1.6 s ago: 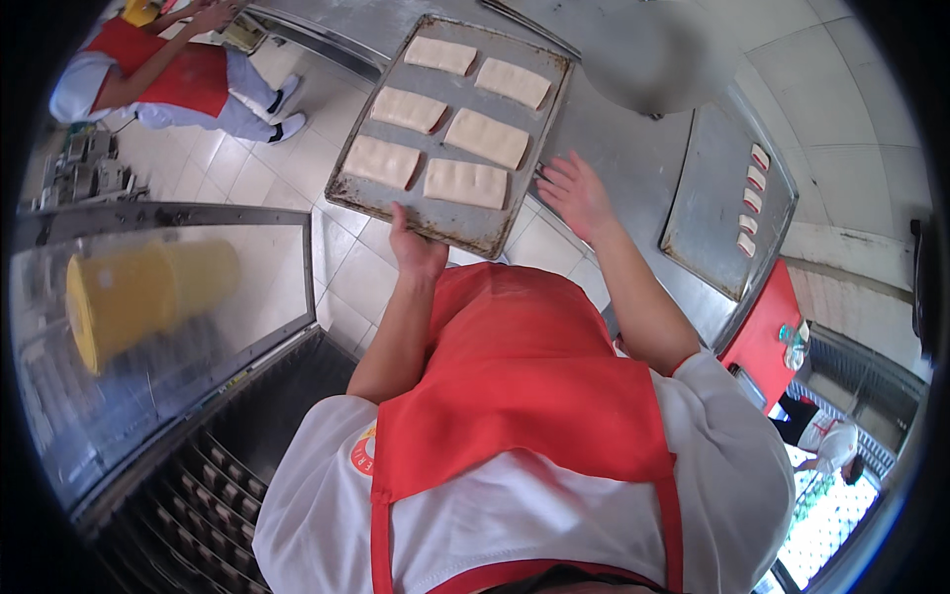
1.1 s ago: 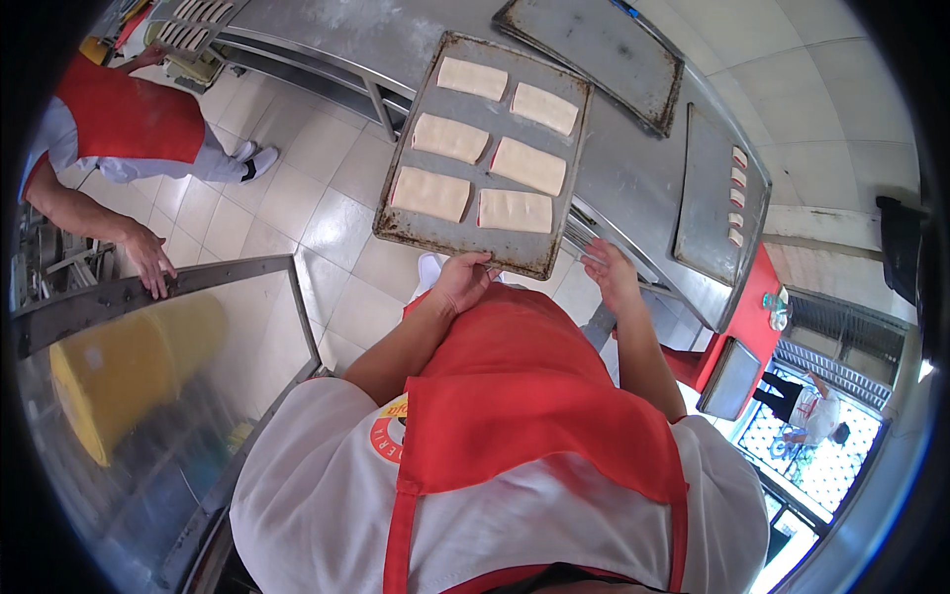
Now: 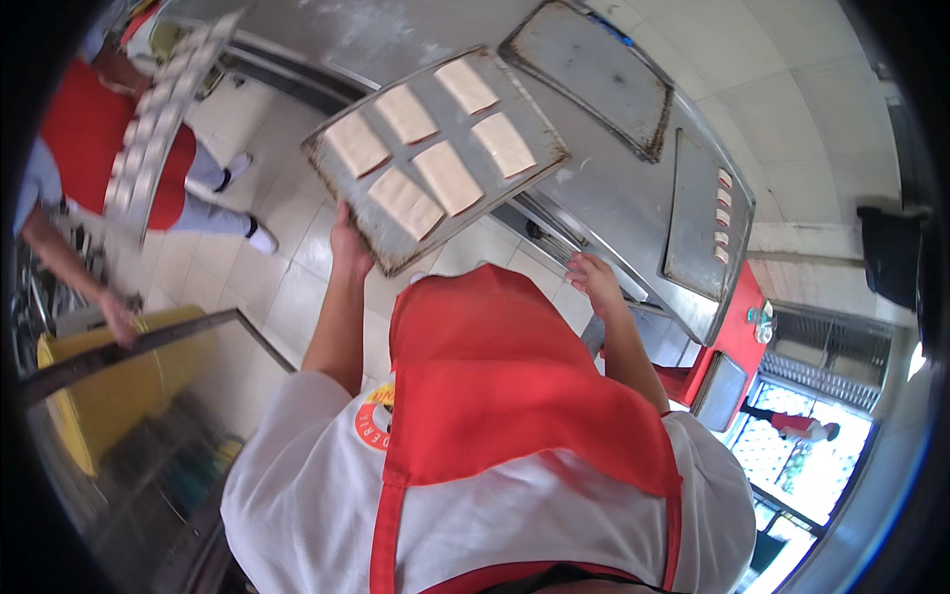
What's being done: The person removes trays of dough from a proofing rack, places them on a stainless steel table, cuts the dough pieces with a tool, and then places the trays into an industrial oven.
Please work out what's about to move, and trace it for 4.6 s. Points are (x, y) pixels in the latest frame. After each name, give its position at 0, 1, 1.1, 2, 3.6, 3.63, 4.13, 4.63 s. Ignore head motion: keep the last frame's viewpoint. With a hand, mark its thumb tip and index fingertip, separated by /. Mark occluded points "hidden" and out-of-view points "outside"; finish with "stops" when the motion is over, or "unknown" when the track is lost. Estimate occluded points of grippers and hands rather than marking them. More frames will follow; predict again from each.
metal baking tray: (433, 151) (426, 134) (417, 147) (404, 158) (494, 148) stops
folded dough piece: (466, 85) (423, 76) (411, 89) (423, 117) (500, 103) stops
folded dough piece: (405, 113) (386, 112) (375, 129) (376, 131) (465, 124) stops
folded dough piece: (358, 144) (349, 150) (343, 169) (341, 145) (432, 143) stops
folded dough piece: (503, 144) (474, 104) (461, 118) (441, 163) (536, 136) stops
folded dough piece: (447, 177) (426, 162) (413, 178) (386, 184) (453, 153) stops
folded dough piece: (405, 203) (448, 142) (437, 164) (383, 182) (497, 163) stops
left hand: (344, 202)/(366, 192) (338, 220)/(353, 211) (335, 233)/(348, 222) (319, 182)/(325, 187) (394, 207)/(374, 213) (408, 202)/(387, 203) (555, 139)/(578, 141) (415, 217)/(404, 219)
right hand: (578, 257)/(572, 256) (589, 140)/(579, 146) (590, 139)/(579, 145) (559, 280)/(549, 267) (604, 190)/(596, 186) (605, 189)/(599, 183) (585, 198)/(586, 181) (560, 201)/(551, 199)

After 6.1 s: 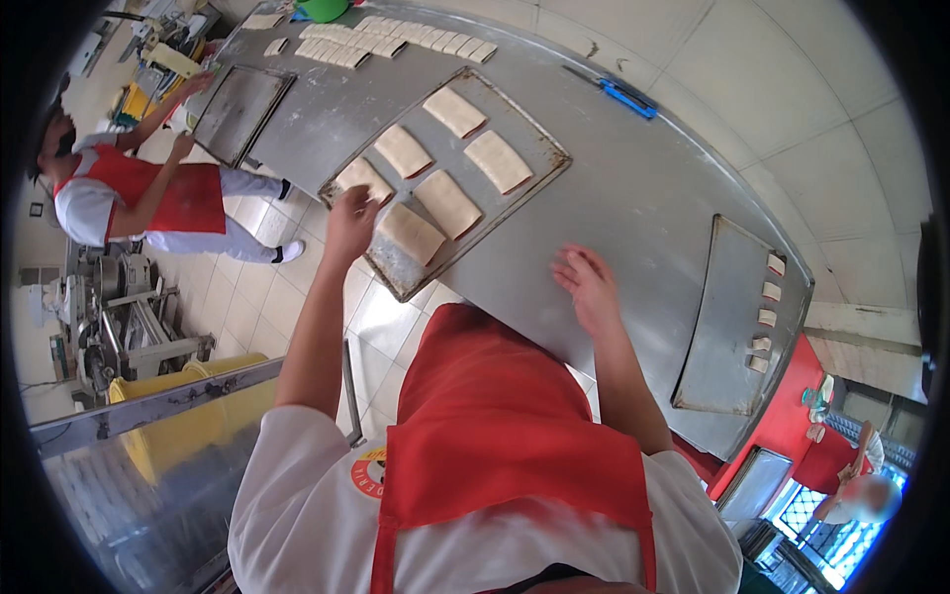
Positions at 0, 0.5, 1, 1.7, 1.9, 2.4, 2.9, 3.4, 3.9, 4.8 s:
folded dough piece: (499, 160) (499, 160) (499, 160) (499, 160) (499, 160) (504, 170) (540, 166) (655, 195) stops
folded dough piece: (447, 203) (459, 209) (448, 210) (629, 240) (632, 233) stops
folded dough piece: (411, 233) (411, 233) (411, 233) (411, 233) (411, 233) (411, 233) (411, 233) (411, 233) (411, 233) (433, 248)
left hand: (380, 201)/(372, 188) (436, 186)/(432, 179) (435, 192)/(434, 188) (615, 209)/(617, 209) (577, 175)/(576, 162) (491, 149)/(479, 149) (523, 142)/(532, 144) (643, 164)/(642, 163) (401, 180)/(396, 173) (408, 225)/(424, 218)
right hand: (575, 255)/(567, 249) (484, 230)/(487, 230) (453, 224)/(481, 224) (668, 246)/(655, 238) (661, 248)/(666, 240) (523, 183)/(519, 187) (570, 172)/(572, 169) (678, 211)/(678, 203) (578, 260)/(573, 251) (462, 251)/(471, 239)

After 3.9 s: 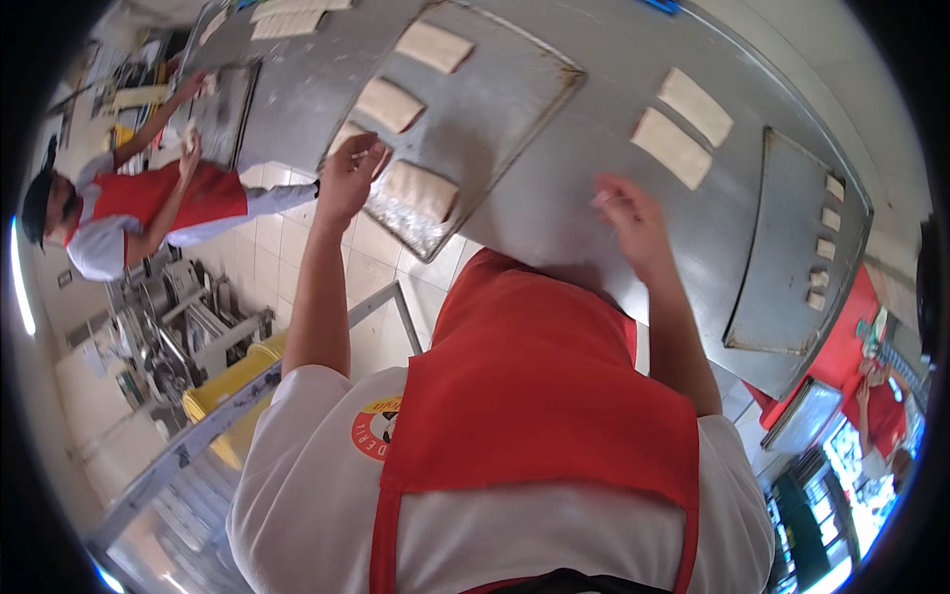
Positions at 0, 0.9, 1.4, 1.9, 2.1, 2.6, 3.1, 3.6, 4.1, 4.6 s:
metal baking tray: (448, 131) (448, 131) (448, 131) (448, 131) (448, 131) (447, 138) (410, 222) (564, 343) (580, 452) (687, 470)
folded dough piece: (435, 46) (435, 46) (435, 46) (435, 46) (435, 46) (431, 63) (413, 84) (676, 404) (602, 520) (690, 512)
folded dough piece: (389, 104) (389, 104) (389, 104) (389, 104) (389, 104) (385, 113) (323, 154) (593, 302) (620, 474) (715, 481)
folded dough piece: (350, 141) (350, 141) (350, 141) (350, 141) (350, 141) (356, 157) (278, 211) (490, 236) (633, 429) (737, 452)
folded dough piece: (419, 190) (440, 206) (641, 190) (540, 140) stops
left hand: (384, 147)/(380, 138) (408, 189)/(424, 175) (616, 164)/(628, 155) (377, 181)/(359, 171) (400, 189)/(396, 178) (383, 222)/(391, 193) (325, 309)/(326, 269) (402, 266)/(441, 247) (563, 316)/(584, 338) (662, 383)/(669, 381)
right hand: (603, 196)/(598, 183) (472, 203)/(481, 185) (669, 203)/(670, 185) (688, 232)/(703, 213) (696, 253)/(706, 239) (620, 296)/(628, 281) (551, 341)/(559, 316) (516, 428)/(540, 401) (518, 480)/(542, 474) (643, 480)/(653, 474)

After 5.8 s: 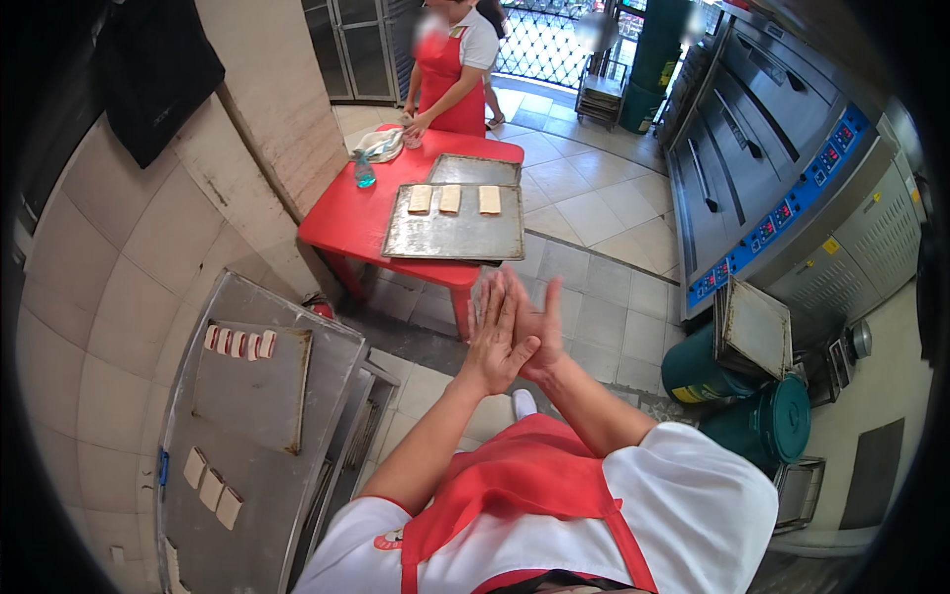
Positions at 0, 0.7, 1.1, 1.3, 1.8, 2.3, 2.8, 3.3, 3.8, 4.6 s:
steel oven door with window: (772, 77) (772, 77) (772, 77) (772, 77) (772, 77) (772, 77) (772, 77) (772, 77) (779, 85) (747, 78)
left hand: (537, 345)/(500, 281) (734, 235)/(713, 203) (734, 180)/(722, 172) (733, 159)/(736, 155) (719, 155)/(714, 164) (679, 100)/(675, 92) (684, 94)/(691, 100) (629, 109)/(631, 107) (630, 96)/(626, 99) (644, 111)/(643, 114)
right hand: (551, 308)/(507, 283) (735, 248)/(704, 227) (742, 227)/(713, 216) (735, 197)/(721, 188) (755, 117)/(754, 114) (687, 93)/(671, 90) (664, 92)/(660, 100) (710, 65)/(716, 69) (777, 54)/(776, 58) (741, 65)/(733, 67)

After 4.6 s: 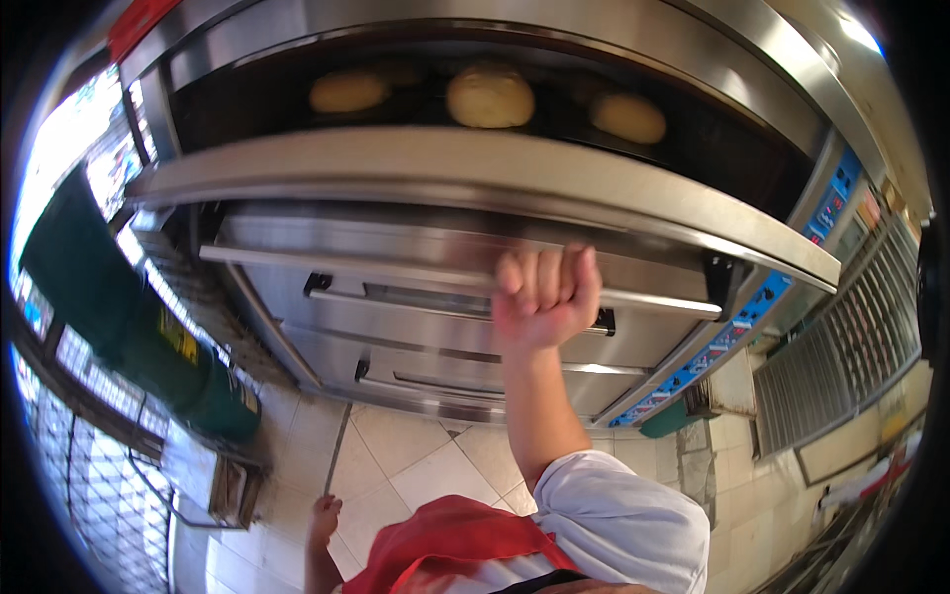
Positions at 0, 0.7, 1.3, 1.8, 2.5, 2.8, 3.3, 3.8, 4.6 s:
steel oven door with window: (475, 208) (505, 80) (419, 106) hidden hidden hidden hidden hidden hidden
left hand: (339, 501)/(335, 497) (367, 544)/(365, 548) (346, 497)/(339, 505) (689, 569)/(681, 582) (828, 528)/(818, 541) (817, 540)/(817, 543) (850, 521)/(838, 532) unknown
right hand: (595, 249)/(570, 294) (654, 68)/(631, 61) (541, 558)/(532, 565) (673, 590)/(693, 578) unknown

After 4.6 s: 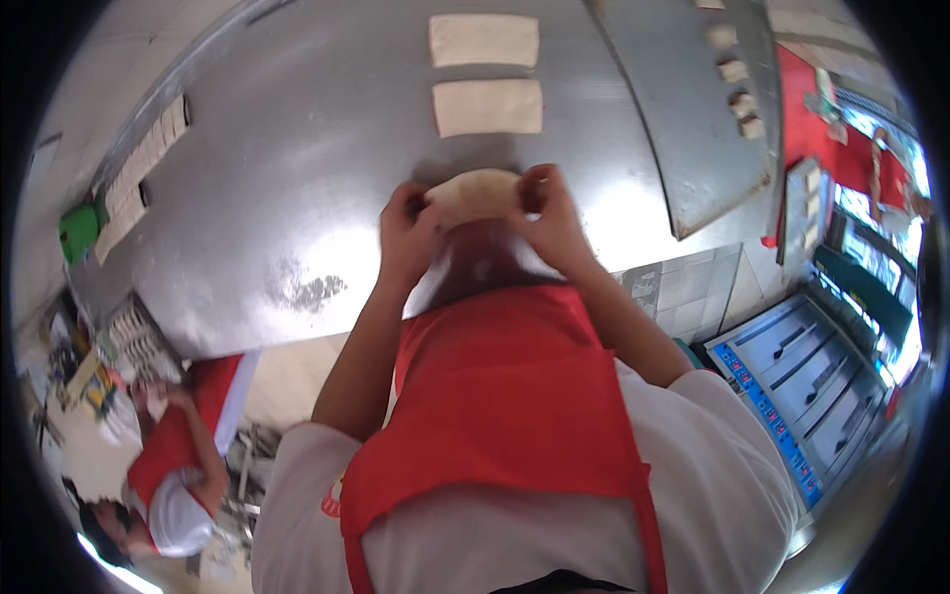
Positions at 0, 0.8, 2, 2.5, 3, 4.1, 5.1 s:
folded dough piece: (475, 195) (364, 259) stops
blue-handled knife: outside outside (511, 287) (483, 302) (579, 241) (380, 268) (376, 267)
left hand: (442, 204)/(433, 190) (270, 265)/(264, 260) (304, 341)/(299, 302) (423, 420)/(413, 393) (399, 396)/(379, 380) (338, 266)/(318, 224) (350, 252)/(354, 233)
right hand: (509, 207)/(523, 178) outside (517, 305)/(498, 299) (493, 336)/(490, 320) (585, 278)/(576, 275) (410, 309)/(400, 273) (408, 316)/(390, 266)

